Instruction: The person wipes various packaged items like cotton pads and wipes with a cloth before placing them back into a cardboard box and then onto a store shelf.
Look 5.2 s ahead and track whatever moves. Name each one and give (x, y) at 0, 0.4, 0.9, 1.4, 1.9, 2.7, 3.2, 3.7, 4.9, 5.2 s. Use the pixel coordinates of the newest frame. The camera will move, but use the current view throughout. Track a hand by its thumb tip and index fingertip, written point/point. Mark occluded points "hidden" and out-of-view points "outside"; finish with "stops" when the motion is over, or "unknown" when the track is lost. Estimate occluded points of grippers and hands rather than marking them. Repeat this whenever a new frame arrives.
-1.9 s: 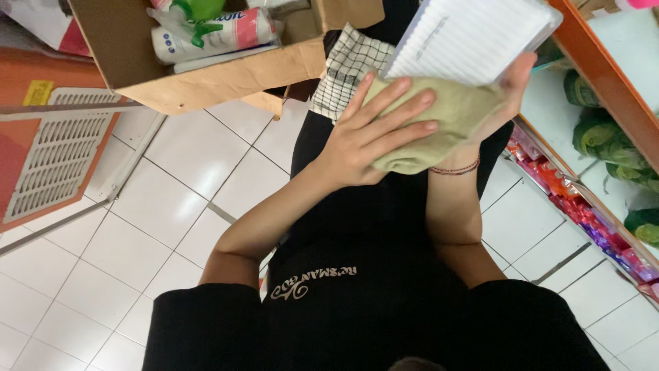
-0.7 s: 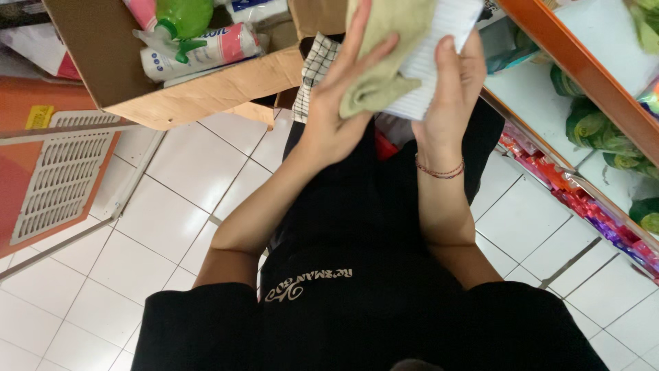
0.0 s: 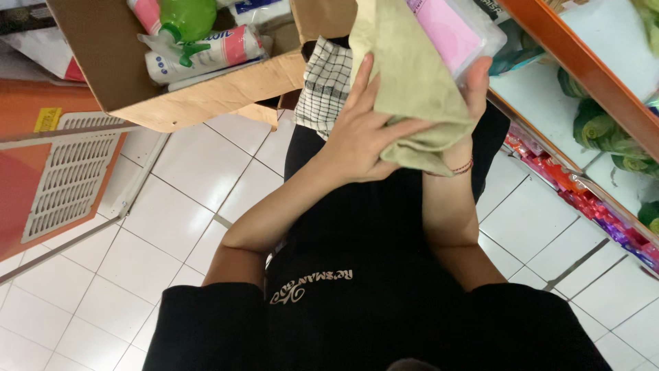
pink Selection cotton bud box: (448, 46) (451, 78) (404, 86) (453, 53) (422, 52) (416, 31) (463, 29) (412, 72) (399, 80) (464, 45)
light green cloth: (414, 91) (426, 62) (348, 37) (377, 63) (364, 54) (256, 73) (248, 78) stops
black and white checkered cloth: (325, 88) (325, 88) (325, 88) (325, 88) (325, 88) (325, 88) (340, 79) (368, 52) (379, 26) (390, 57)
left hand: (420, 152)/(439, 112) (434, 103)/(446, 48) (364, 29)/(375, 24) (378, 109)/(389, 59) (365, 102)/(379, 55) (283, 92)/(275, 36) (347, 115)/(373, 75) (396, 74)/(372, 13) (383, 55)/(378, 3) (409, 118)/(392, 61)
right hand: (489, 66)/(437, 29) (481, 87)/(438, 39) (451, 91)/(412, 39) (486, 42)/(458, 22) (441, 39)/(415, 24) (459, 10)/outside (510, 22)/outside (432, 88)/(410, 50) (447, 73)/(394, 44) (503, 63)/(459, 5)

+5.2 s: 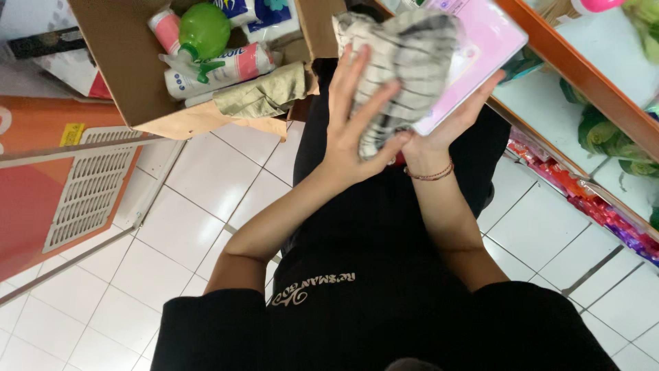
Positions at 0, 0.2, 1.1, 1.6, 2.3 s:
pink Selection cotton bud box: (465, 60) (438, 63) (446, 81) (450, 91) (429, 49)
black and white checkered cloth: (396, 74) (351, 64) (431, 78) (377, 76) (352, 97)
left hand: (415, 129)/(398, 77) (390, 105)/(336, 34) (413, 122)/(417, 76) (386, 93)/(387, 77) (374, 141)/(357, 80)
right hand: (502, 75)/(460, 23) (482, 68)/(446, 19) (464, 69)/(425, 36) (445, 147)/(435, 84) (386, 75)/(468, 16)

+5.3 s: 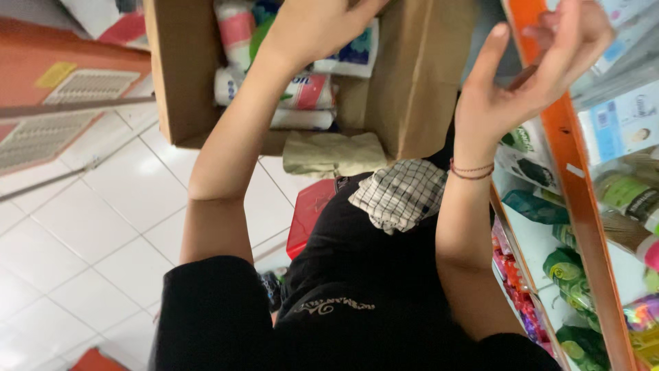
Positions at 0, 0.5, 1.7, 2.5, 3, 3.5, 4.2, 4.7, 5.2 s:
light green cloth: (334, 154) (334, 154) (334, 154) (334, 154) (360, 159) (365, 162) (349, 165) (447, 276) (588, 337)
long blue and white Modis cotton pad pack: (266, 12) hidden (297, 37) (419, 150) (451, 192) (418, 197) (403, 209) (391, 277) (465, 352)
green spray bottle: (262, 43) (289, 67) (355, 100) stops
left hand: (360, 20)/(352, 19) (278, 106)/(271, 84) (348, 42)/(356, 27) (372, 222)/(393, 194) (344, 162)/(354, 143) (350, 167)/(364, 144) (300, 146)/(343, 150) (392, 266)/(435, 247) (539, 333)/(589, 313)
right hand: (490, 32)/outside (360, 95)/(357, 76) (368, 90)/(365, 75) (452, 116)/(397, 101) (478, 171)/(430, 153) (440, 174)/(405, 157) (433, 182)/(402, 163) (446, 218)/(443, 181) (500, 298)/(524, 266)

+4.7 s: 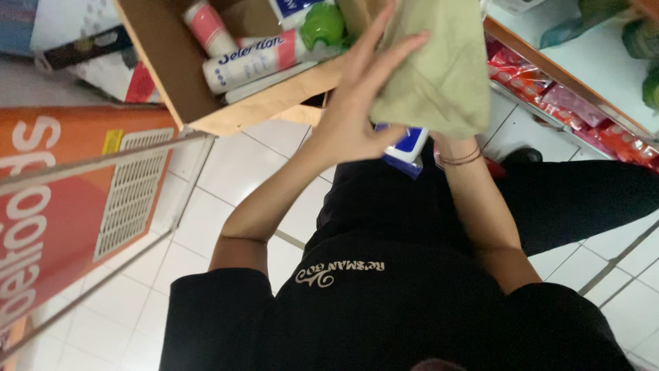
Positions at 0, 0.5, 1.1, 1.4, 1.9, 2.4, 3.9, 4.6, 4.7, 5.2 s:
light green cloth: (435, 67) outside outside outside (620, 101) outside outside outside stops
black and white checkered cloth: (410, 78) (410, 78) (410, 78) (410, 78) (410, 78) (410, 78) (410, 78) (433, 69) (455, 51) (597, 43)
long blue and white Modis cotton pad pack: (410, 139) (487, 161) (546, 180) outside outside outside (490, 77) (518, 64) (521, 67) (473, 147)
left hand: (397, 116)/(404, 42) (602, 92)/(640, 13) outside (598, 206)/outside (569, 147)/(574, 111) (582, 229)/(633, 205) outside (425, 108)/(449, 53) (442, 92)/(455, 32) (544, 78)/(572, 30)
right hand: (446, 62)/(428, 34) (550, 104)/(566, 61) (605, 145)/(619, 110) outside outside outside/(648, 118) (522, 89)/(480, 73) (560, 71)/(503, 62) (560, 74)/(506, 64) (511, 107)/(507, 78)

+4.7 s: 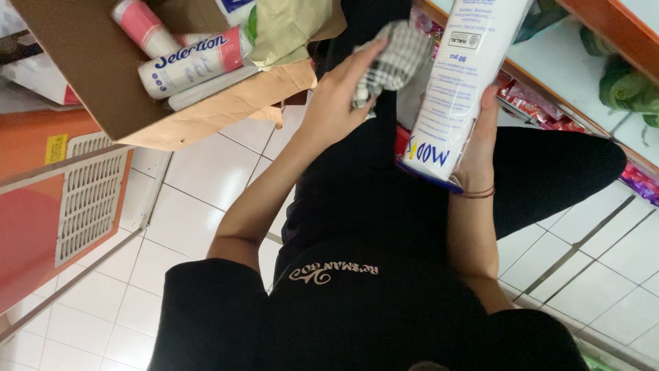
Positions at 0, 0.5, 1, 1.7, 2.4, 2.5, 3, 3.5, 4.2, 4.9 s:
black and white checkered cloth: (391, 62) (517, 67) (558, 103) (483, 117) (572, 131) (566, 82) (503, 114) (219, 22) (225, 37) (225, 37)
long blue and white Modis cotton pad pack: (461, 77) (417, 159) (443, 175) (582, 134) (444, 183) (455, 149) (472, 121) (358, 100) (362, 81) (613, 130)
left hand: (382, 105)/(388, 44) (473, 98)/(490, 55) (505, 138)/(543, 106) (485, 184)/(482, 135) (489, 174)/(550, 110) (492, 142)/(553, 73) (463, 175)/(499, 120) (237, 19)/(184, 6) (313, 50)/outside (508, 106)/outside
right hand: (498, 87)/(448, 73) (449, 120)/(450, 87) (517, 122)/(498, 87) (599, 164)/(614, 101) (538, 140)/(489, 107) (515, 138)/(472, 104) (491, 118)/(461, 88) (377, 126)/(360, 88) (446, 62)/(386, 45) (641, 184)/outside

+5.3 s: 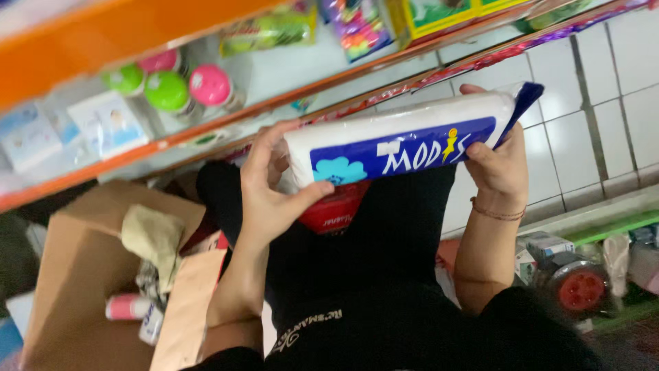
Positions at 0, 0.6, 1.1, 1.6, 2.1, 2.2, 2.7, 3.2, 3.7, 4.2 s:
long blue and white Modis cotton pad pack: (404, 144) outside outside outside outside outside outside outside hidden hidden
left hand: (334, 188)/(297, 124) (543, 103)/(519, 67) outside outside outside outside outside outside (437, 144)/(456, 113) (365, 216)/(372, 190)
right hand: (471, 148)/(469, 94) outside outside outside outside outside outside outside outside (515, 133)/(548, 119)

